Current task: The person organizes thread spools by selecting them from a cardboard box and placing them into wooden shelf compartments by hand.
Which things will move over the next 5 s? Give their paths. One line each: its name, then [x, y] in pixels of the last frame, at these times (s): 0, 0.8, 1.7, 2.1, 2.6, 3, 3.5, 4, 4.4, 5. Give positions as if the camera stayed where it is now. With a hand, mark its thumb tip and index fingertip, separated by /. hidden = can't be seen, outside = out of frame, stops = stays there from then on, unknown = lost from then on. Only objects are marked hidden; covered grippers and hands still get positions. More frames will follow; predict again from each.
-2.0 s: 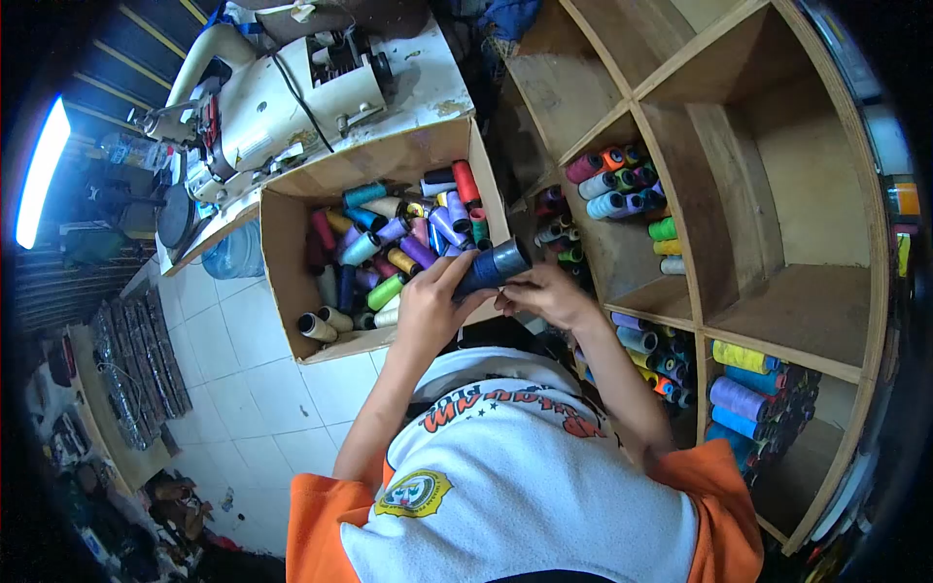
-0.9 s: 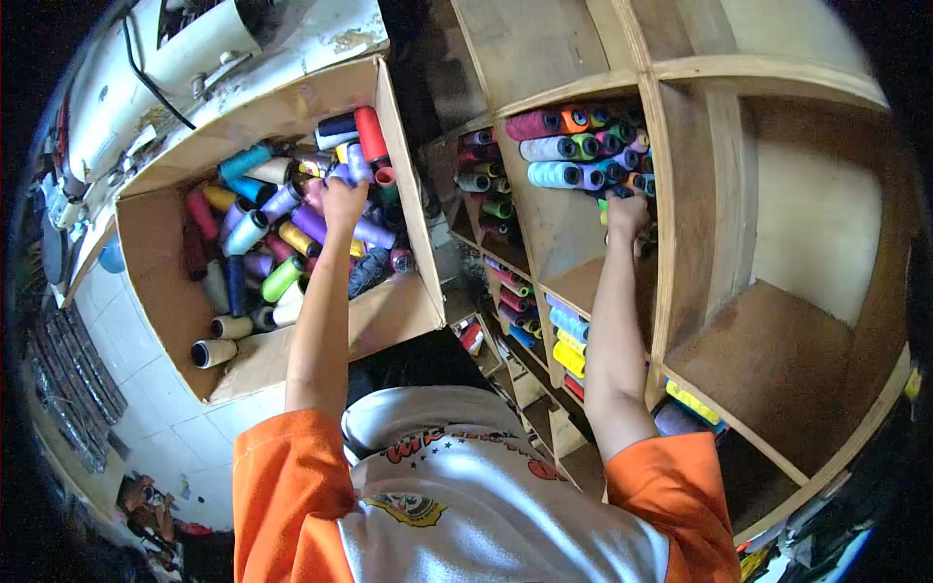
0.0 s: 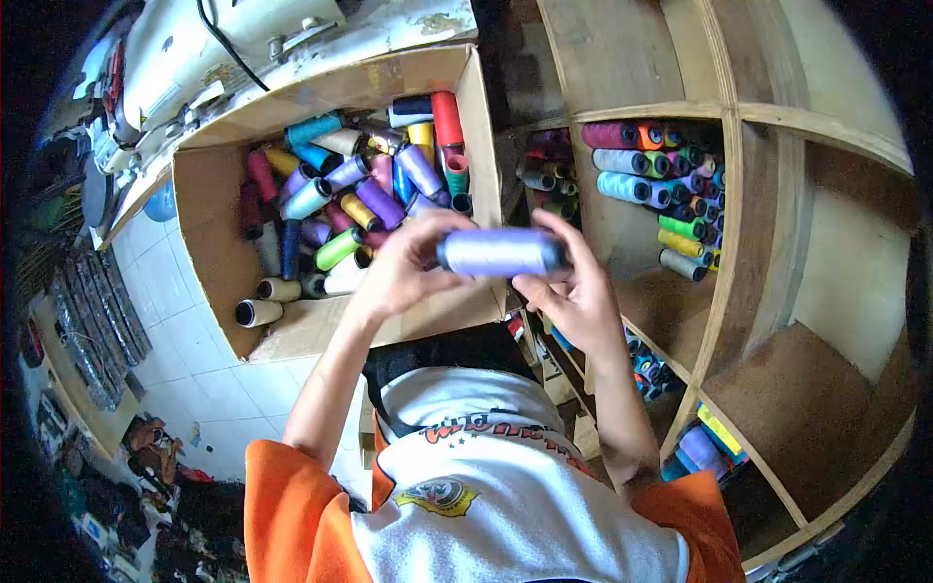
lavender thread spool: [500, 252] [647, 255] [663, 235] [664, 217] stops
red thread spool: [448, 121] [420, 144] [457, 193] [370, 215] [424, 292] [447, 308] [492, 300] [455, 291] [435, 288] [638, 445]
dark green thread spool: [458, 176] [458, 176] [437, 197] [423, 212] [508, 301] [530, 327] [629, 280] [641, 222] [664, 269] [774, 508]
left hand: [467, 280]/[472, 224] [431, 156]/[426, 146] [446, 205]/[464, 189] [393, 228]/[381, 206] [436, 313]/[440, 273] [461, 331]/[460, 290] [519, 332]/[510, 295] [484, 321]/[472, 285] [471, 306]/[454, 265] [694, 491]/[741, 469]
right hand: [519, 278]/[536, 227] [662, 268]/[665, 266] [660, 236]/[679, 236] [659, 218]/[681, 217] [651, 209]/[679, 218] [639, 224]/[645, 224] [635, 299]/[650, 281] [639, 220]/[658, 216] [656, 285]/[681, 274] [724, 517]/[774, 500]

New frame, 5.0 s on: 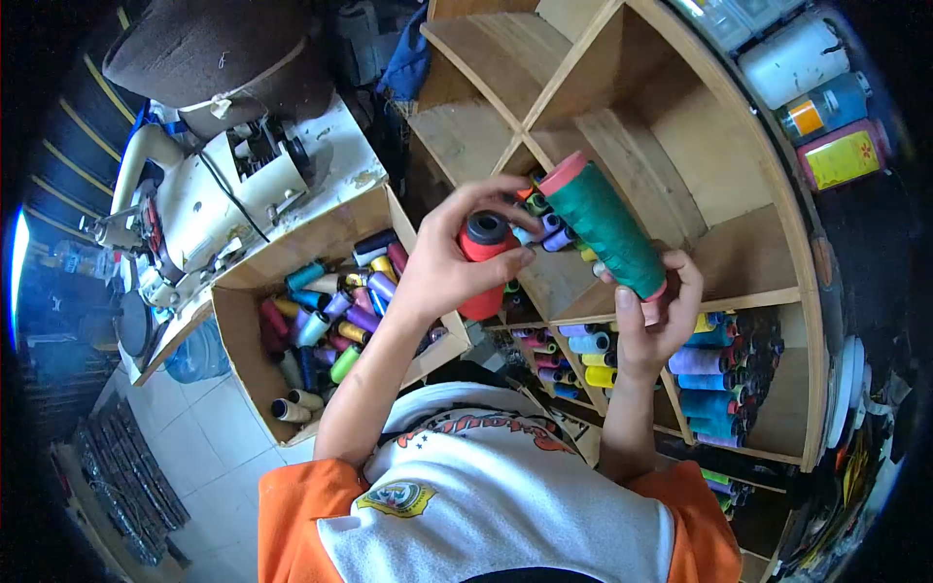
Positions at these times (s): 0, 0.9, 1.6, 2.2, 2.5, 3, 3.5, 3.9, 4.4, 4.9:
red thread spool: [484, 262] [491, 253] [496, 281] [488, 275] [498, 278] [366, 341] [365, 354] [480, 321] [569, 274] [577, 249]
dark green thread spool: [605, 230] [577, 217] [572, 219] [580, 204] [548, 224] [545, 277] [546, 245] stops
left hand: [525, 256]/[521, 219] [515, 262]/[510, 245] [532, 268]/[525, 255] [535, 251]/[513, 218] [547, 258]/[530, 228] [367, 300]/[357, 294] [371, 320]/[358, 307] [493, 336]/[463, 256] [451, 325]/[400, 264] [364, 353]/[314, 322]
right hand: [618, 289]/[659, 256] [604, 253]/[621, 225] [613, 262]/[629, 231] [642, 248]/[625, 223] [619, 260]/[585, 249] [550, 279]/[562, 273] [548, 244]/[560, 234] [492, 333]/[487, 298] [571, 271]/[582, 263] [581, 241]/[588, 236]

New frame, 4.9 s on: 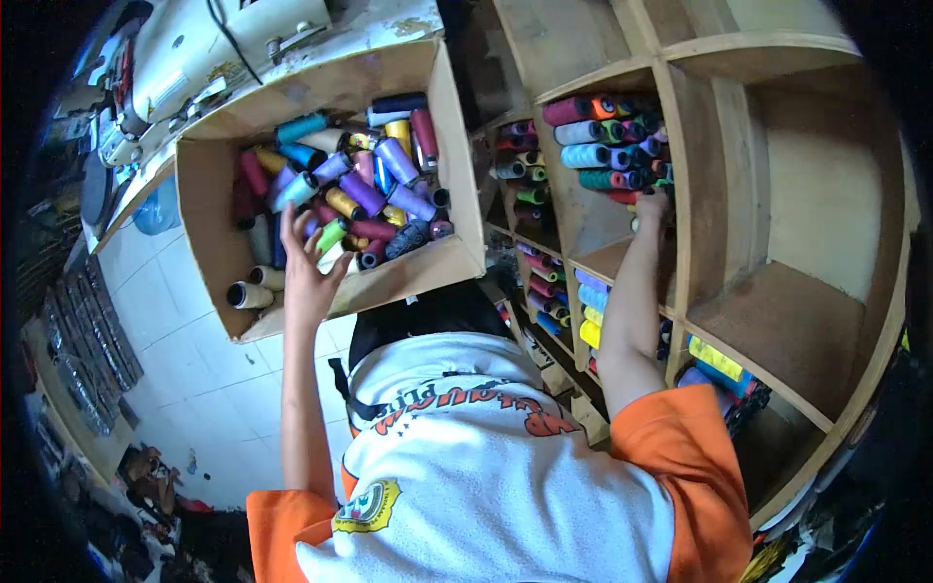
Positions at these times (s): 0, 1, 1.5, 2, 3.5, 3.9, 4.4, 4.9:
cream thread spool: [249, 296] [264, 293] [361, 270] [471, 238] [637, 212] stops
navy thread spool: [278, 240] [278, 240] [278, 240] [283, 229] [411, 241] [391, 232] [466, 238] [609, 245]
pale blue-grey thread spool: [259, 240] [259, 240] [259, 240] [256, 229] [404, 192] [388, 181] [466, 191] [404, 179]
left hand: [351, 255]/[293, 205] [267, 300]/[264, 278] [350, 237]/[353, 218] [300, 250]/[255, 229] [429, 251]/[397, 205] [411, 242]/[383, 197] [485, 270]/[463, 194] [417, 196]/[412, 174]
right hand: [636, 191]/[645, 188] [597, 176]/[611, 161] [359, 285]/[362, 245] [459, 238]/[467, 222] [643, 205]/[654, 210] [643, 201]/[650, 206] [473, 239]/[484, 206] [619, 227]/[602, 228]

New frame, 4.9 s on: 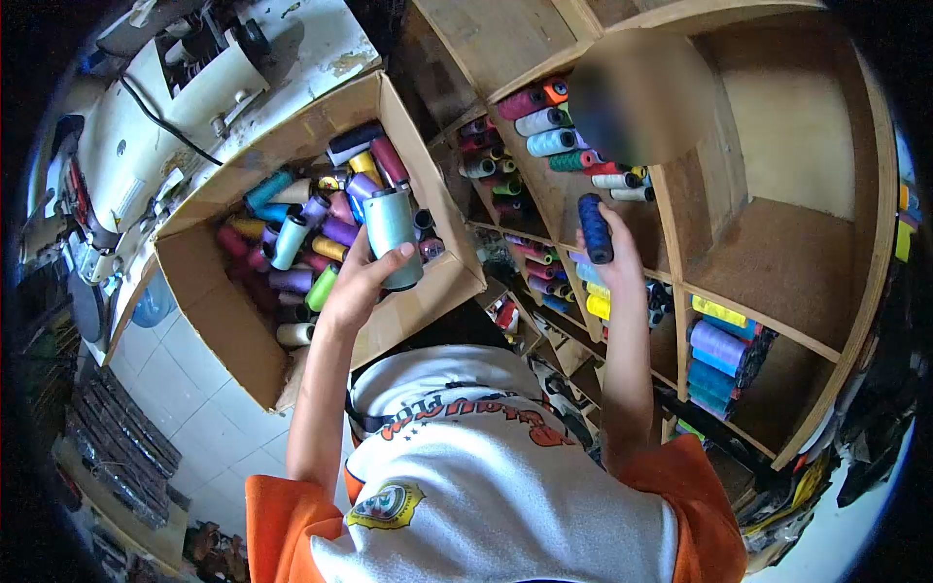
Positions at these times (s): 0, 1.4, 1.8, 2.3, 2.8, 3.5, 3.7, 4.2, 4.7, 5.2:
navy thread spool: [595, 229] [618, 197] [609, 196] [609, 196] [609, 196] [609, 196] [609, 196] [609, 196] [609, 196] hidden
pale blue-grey thread spool: [392, 238] [352, 233] [487, 251] [592, 178] stops
cream thread spool: [343, 309] [343, 309] [343, 309] [343, 309] [343, 309] [340, 288] [356, 266] [549, 226] [563, 246] [591, 226]
maroon thread spool: hidden hidden [367, 264] [367, 264] [367, 264] [367, 264] [367, 264] [367, 264] [392, 240] [385, 248]
left hand: [408, 245]/[394, 218] [374, 242]/[353, 216] [480, 286]/[480, 230] [355, 264]/[343, 239] [331, 320]/[326, 301] [336, 298]/[329, 287] [356, 275]/[346, 247] [377, 289]/[361, 282] [385, 257]/[379, 236] [395, 240]/[398, 219]
right hand: [600, 210]/[584, 213] [632, 184]/[649, 180] [507, 263]/[500, 231] [591, 182]/[613, 168] [599, 177]/[619, 163] [493, 226]/[507, 200] [421, 269]/[424, 224] [552, 219]/[566, 199] [570, 237]/[578, 230] [590, 225]/[617, 220]

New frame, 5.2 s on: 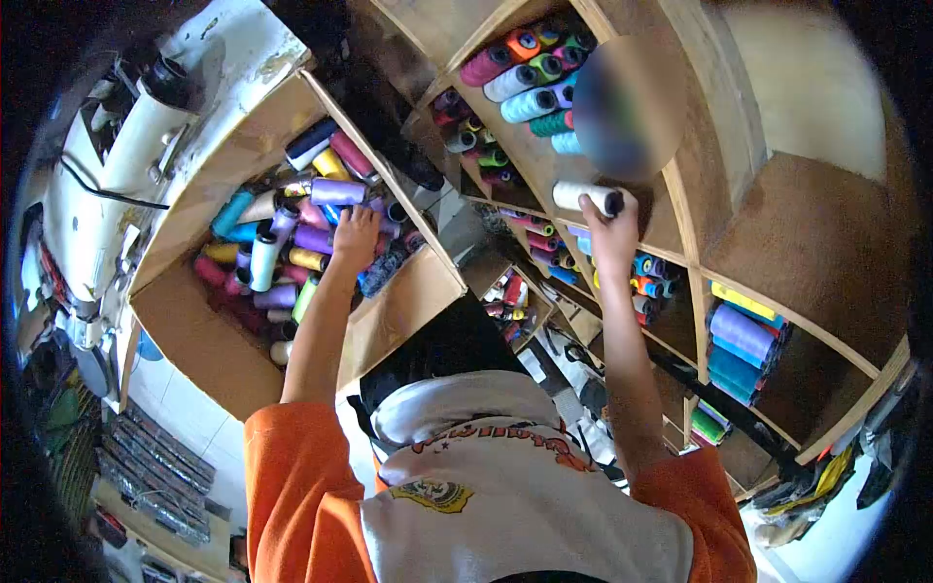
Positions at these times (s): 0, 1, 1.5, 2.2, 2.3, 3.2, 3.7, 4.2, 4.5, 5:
cream thread spool: [586, 198] [600, 157] stops
lavender thread spool: hidden [323, 234] [453, 321] [600, 175] stops
maroon thread spool: [355, 256] [326, 295] [401, 349] [321, 322] [323, 322] [591, 192] stops
lime green thread spool: [305, 300] [305, 300] [305, 300] [305, 300] [305, 300] [305, 300] [305, 300] [311, 302] [288, 299] [406, 308]
left hand: [373, 238]/[372, 215] [346, 299]/[321, 245] [425, 389]/[436, 307] [345, 333]/[341, 272] [344, 332]/[339, 274] [295, 279]/[280, 265] [301, 331]/[296, 322] [294, 319]/[294, 315] [274, 323]/[263, 311] [360, 346]/[322, 290]
right hand: [584, 199]/[616, 190] [613, 152]/[631, 139] [478, 321]/[465, 285] [627, 163]/[626, 159] [624, 161]/[626, 158] [603, 206]/[619, 194] [604, 184]/[613, 185] [549, 197]/[569, 176] [459, 220]/[473, 181] [468, 324]/[464, 264]

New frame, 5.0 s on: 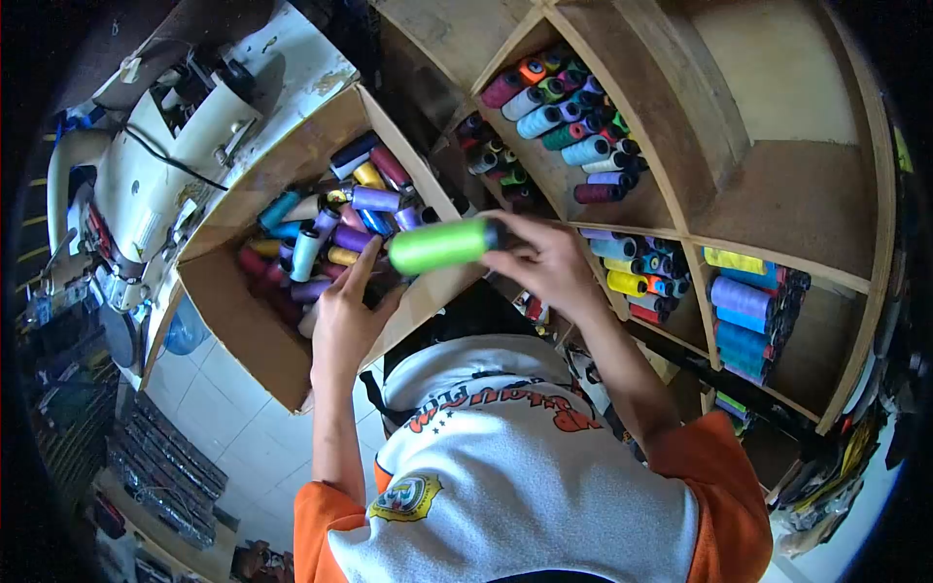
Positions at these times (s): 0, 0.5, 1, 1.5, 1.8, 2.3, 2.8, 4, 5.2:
lime green thread spool: [442, 245] [590, 173] [584, 176] [579, 175] [579, 175] [579, 175] [579, 175] [579, 175] hidden
dark brown thread spool: hidden [388, 265] [403, 274] [479, 259] [571, 162] [553, 154] [521, 140] hidden hidden
light blue thread spool: [305, 254] [305, 254] [305, 254] [305, 254] [305, 254] [303, 249] [334, 238] [537, 140] [537, 140]
lavender thread spool: hidden hidden hidden hidden hidden hidden hidden [347, 210] [563, 176]
left hand: [399, 288]/[374, 235] [338, 267]/[338, 238] [362, 274]/[361, 252] [435, 246]/[441, 223] [400, 242]/[395, 223] [309, 266]/[287, 250] [347, 246]/[333, 225] [359, 234]/[344, 212] [292, 253]/[275, 236]
right hand: [490, 262]/[487, 216] [595, 173]/[610, 170] [592, 178]/[607, 174] [519, 246]/[504, 220] [580, 167]/[592, 149] [565, 154]/[584, 134] [450, 232]/[452, 191] [479, 167]/[491, 141] [569, 181]/[586, 163]

